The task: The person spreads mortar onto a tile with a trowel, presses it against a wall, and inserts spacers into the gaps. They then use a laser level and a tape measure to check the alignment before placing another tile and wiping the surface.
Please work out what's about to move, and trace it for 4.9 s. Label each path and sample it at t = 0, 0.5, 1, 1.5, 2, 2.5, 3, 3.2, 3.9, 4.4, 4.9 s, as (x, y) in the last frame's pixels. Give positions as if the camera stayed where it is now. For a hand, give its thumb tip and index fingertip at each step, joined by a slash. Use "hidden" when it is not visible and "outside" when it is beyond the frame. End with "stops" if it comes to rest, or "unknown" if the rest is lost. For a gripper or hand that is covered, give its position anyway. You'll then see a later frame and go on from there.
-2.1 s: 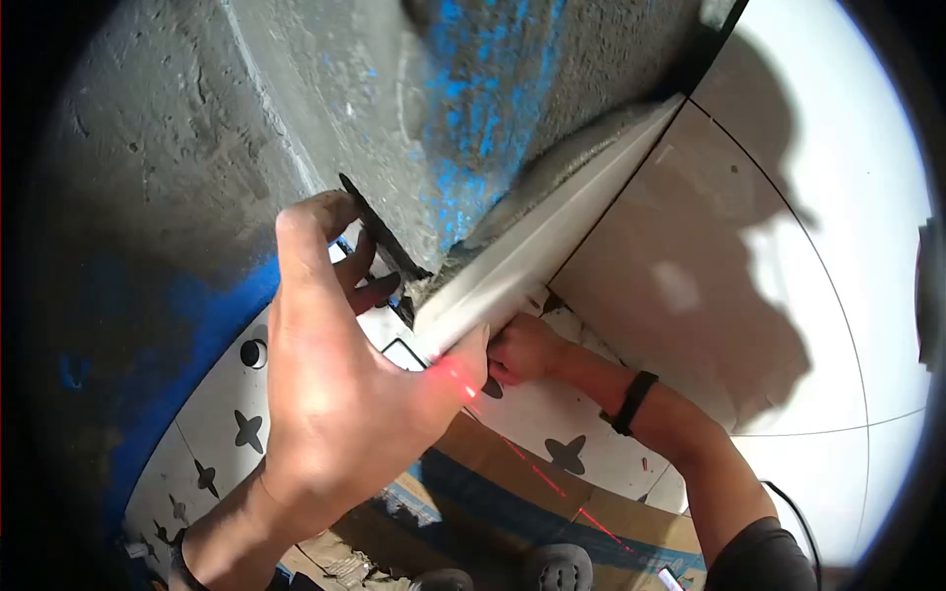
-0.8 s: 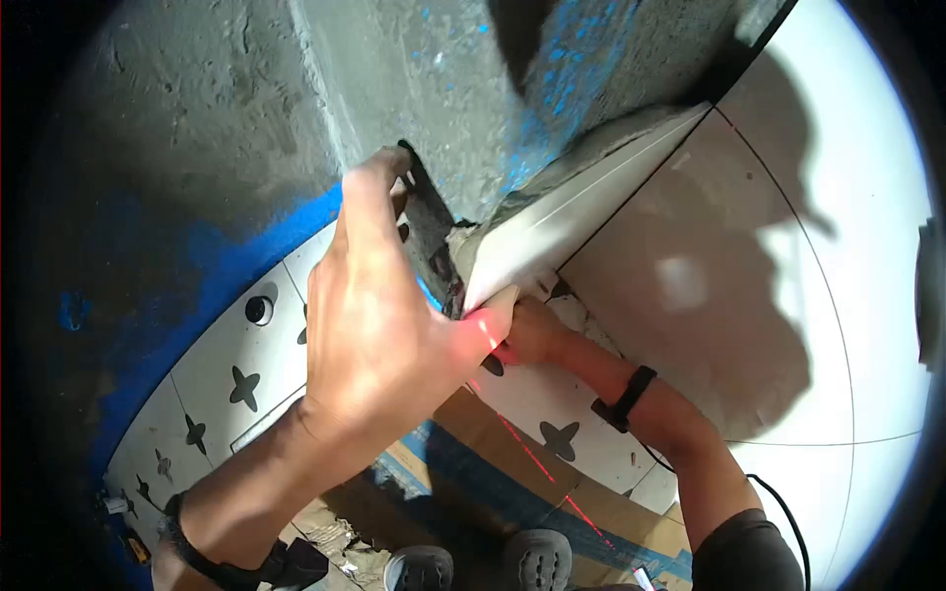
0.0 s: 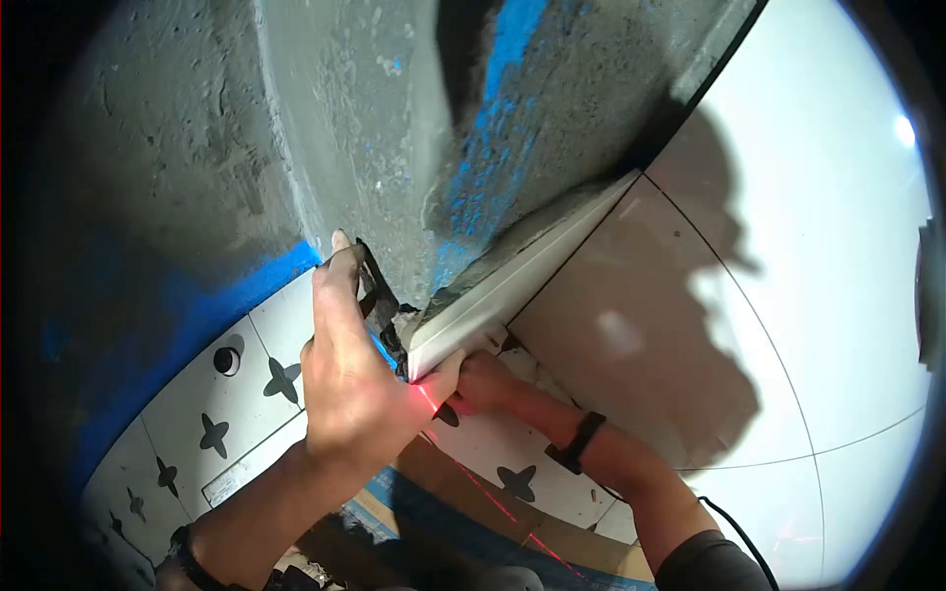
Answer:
white ceramic wall tile: (510, 288) (511, 285) (508, 292) (469, 296) (491, 307) (505, 303) (512, 316) (521, 308) (522, 286) (515, 288) (507, 290)
left hand: (440, 347)/(345, 244) (434, 347)/(344, 240) (436, 354)/(346, 246) (395, 309)/(361, 260) (413, 328)/(370, 272) (398, 383)/(337, 266) (472, 369)/(359, 259) (470, 350)/(359, 251) (442, 339)/(358, 253) (442, 339)/(361, 250) (451, 342)/(368, 254)
right hand: (450, 394)/(457, 389) (477, 400)/(485, 395) (523, 321)/(557, 332) (564, 548)/(562, 550) outside (639, 503)/(648, 500) (609, 437)/(607, 432) (605, 294)/(610, 288) (594, 235)/(616, 204) (575, 261)/(617, 202) (574, 265)/(633, 200)

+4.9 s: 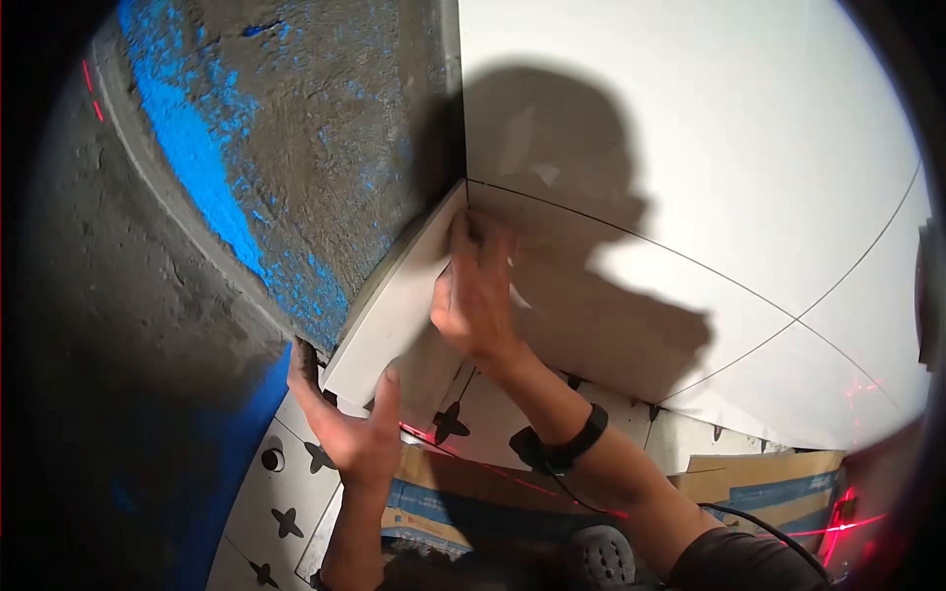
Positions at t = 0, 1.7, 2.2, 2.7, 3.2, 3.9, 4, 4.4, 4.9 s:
white ceramic wall tile: (402, 322) hidden (421, 288) (404, 304) (381, 315) (415, 366) (414, 361) (413, 339) (417, 324)

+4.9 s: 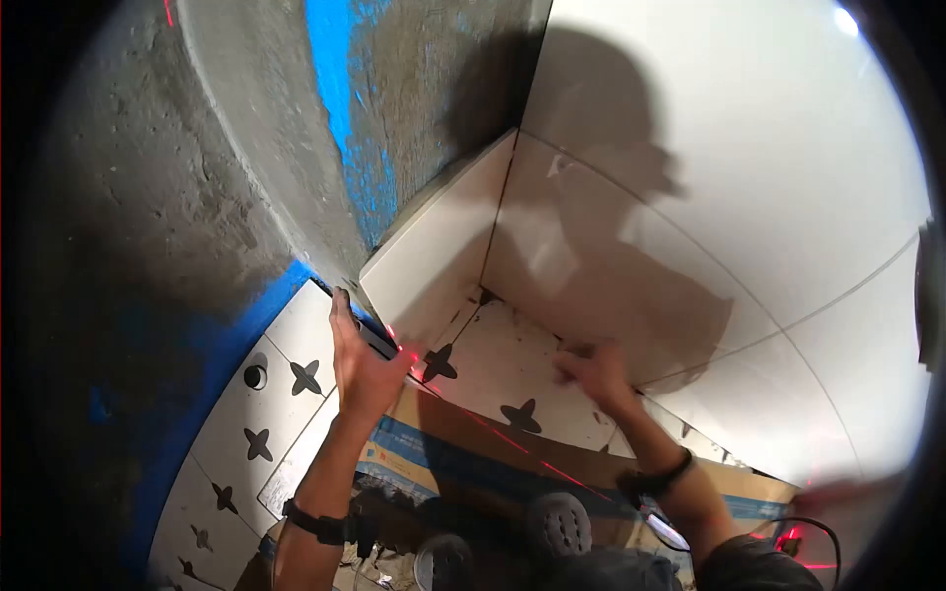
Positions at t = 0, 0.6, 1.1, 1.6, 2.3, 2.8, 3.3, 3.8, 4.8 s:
white ceramic wall tile: (440, 254) (426, 252) (424, 250) (428, 250) (423, 250) (434, 251) (444, 251) (441, 251) (403, 247)
left hand: (413, 342)/(344, 291) (426, 332)/(394, 305) (426, 334)/(392, 303) (428, 322)/(400, 305) (417, 320)/(398, 302) (407, 333)/(337, 276) (409, 327)/(337, 276) (407, 326)/(342, 279) (405, 316)/(382, 300)
right hand: (558, 357)/(561, 358) (480, 287)/(485, 285) (467, 306)/(479, 274) (463, 307)/(483, 278) (469, 309)/(478, 285) (495, 386)/(500, 385) (483, 402)/(491, 400) (479, 353)/(495, 353) (463, 406)/(469, 401)

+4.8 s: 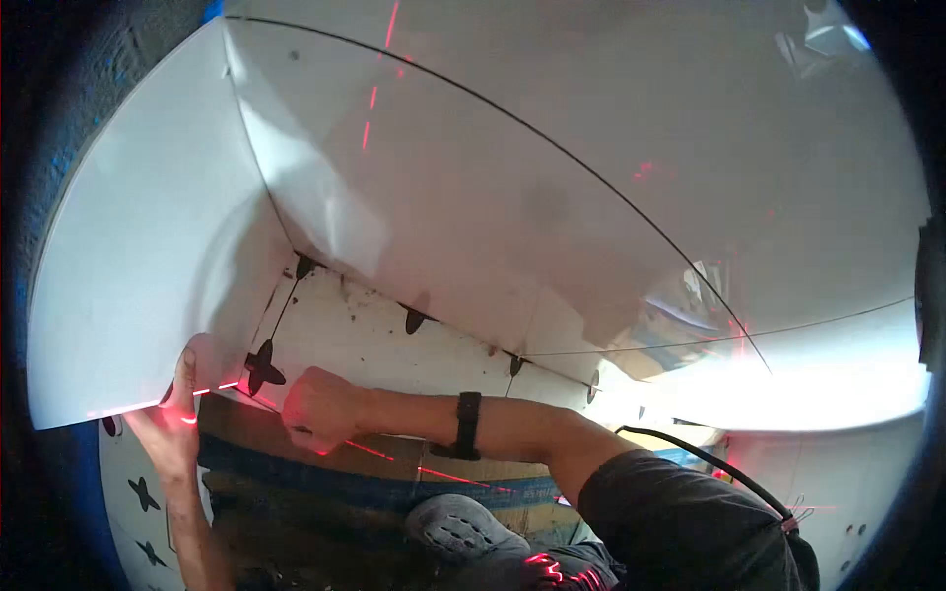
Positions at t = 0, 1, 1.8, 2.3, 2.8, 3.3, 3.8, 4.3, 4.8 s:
white ceramic wall tile: (163, 251) (171, 261) (172, 263) (176, 265) (201, 262) (199, 243) (166, 230) (159, 247) (158, 251)
left hand: (183, 355)/(156, 337) (209, 339)/(180, 329) (211, 351)/(176, 344) (200, 342)/(176, 342) (195, 353)/(168, 344) (191, 365)/(169, 355) (194, 371)/(163, 352) (136, 371)/(94, 356) (134, 354)/(110, 343)
right hand: (303, 433)/(310, 422) (329, 409)/(336, 400) (289, 410)/(307, 403) (238, 394)/(246, 384) (178, 420)/(225, 410) (148, 394)/(180, 375) (181, 361)/(224, 356) (259, 294)/(281, 316) (300, 291)/(304, 282)

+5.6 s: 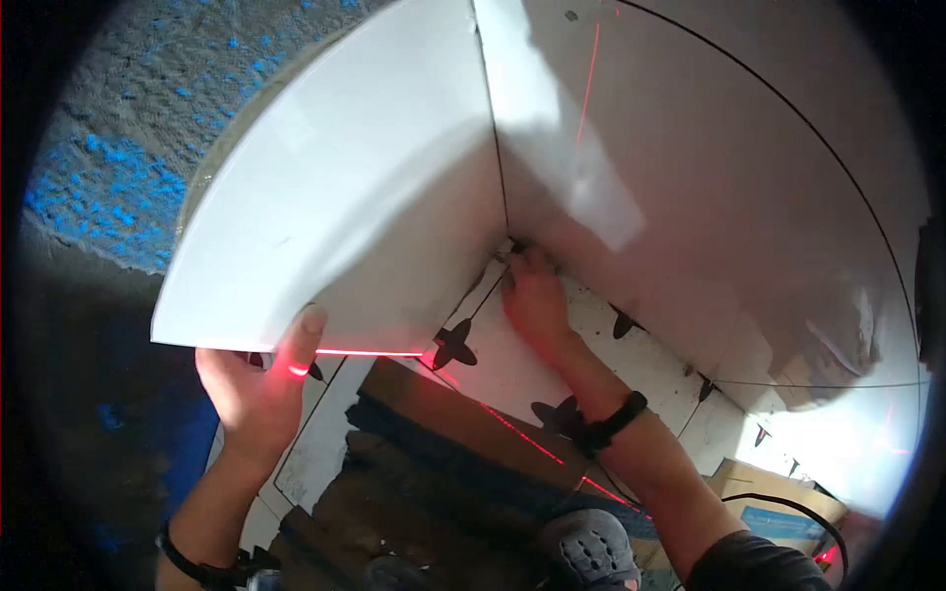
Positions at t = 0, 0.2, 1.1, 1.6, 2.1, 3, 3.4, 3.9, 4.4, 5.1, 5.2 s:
white ceramic wall tile: (362, 207) (359, 203) (323, 280) (319, 255) (326, 258) (313, 236) (338, 234) (346, 253) (350, 255) (316, 265) (303, 265)
left hand: (309, 315)/(279, 286) (286, 345)/(258, 296) (190, 394)/(103, 236) (221, 353)/(171, 250) (220, 331)/(165, 256) (222, 351)/(170, 269) (228, 338)/(177, 266) (219, 331)/(168, 277) (217, 334)/(173, 264) (244, 342)/(190, 262) (249, 347)/(183, 262)
right hand: (510, 280)/(513, 263) (518, 322)/(518, 308) (457, 432)/(470, 428) (444, 351)/(447, 343) (442, 351)/(448, 346) (443, 349)/(448, 346) (446, 351)/(451, 346) (445, 350)/(452, 344) (436, 458)/(443, 451) (445, 352)/(447, 342) (442, 351)/(446, 342)

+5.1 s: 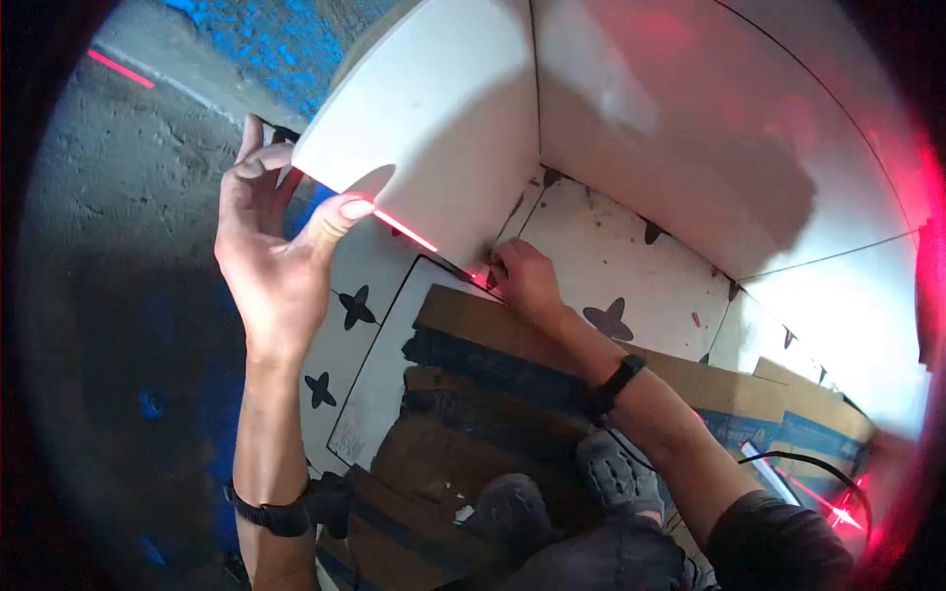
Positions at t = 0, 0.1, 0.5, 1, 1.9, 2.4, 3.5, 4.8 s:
white ceramic wall tile: (436, 133) (431, 128) (380, 120) (336, 142) (372, 147) (408, 108) (426, 116) (469, 110)
left hand: (366, 200)/(295, 151) (372, 204)/(290, 149) (374, 199)/(282, 156) (337, 200)/(271, 168) (370, 202)/(274, 161) (375, 200)/(275, 164) (370, 204)/(279, 167) (319, 210)/(257, 141)
right hand: (498, 268)/(499, 259) (495, 267)/(498, 258) (492, 266)/(494, 260) (484, 263)/(485, 259) (490, 259)/(495, 256) (489, 264)/(493, 257) (492, 266)/(500, 250) (542, 400)/(557, 390)

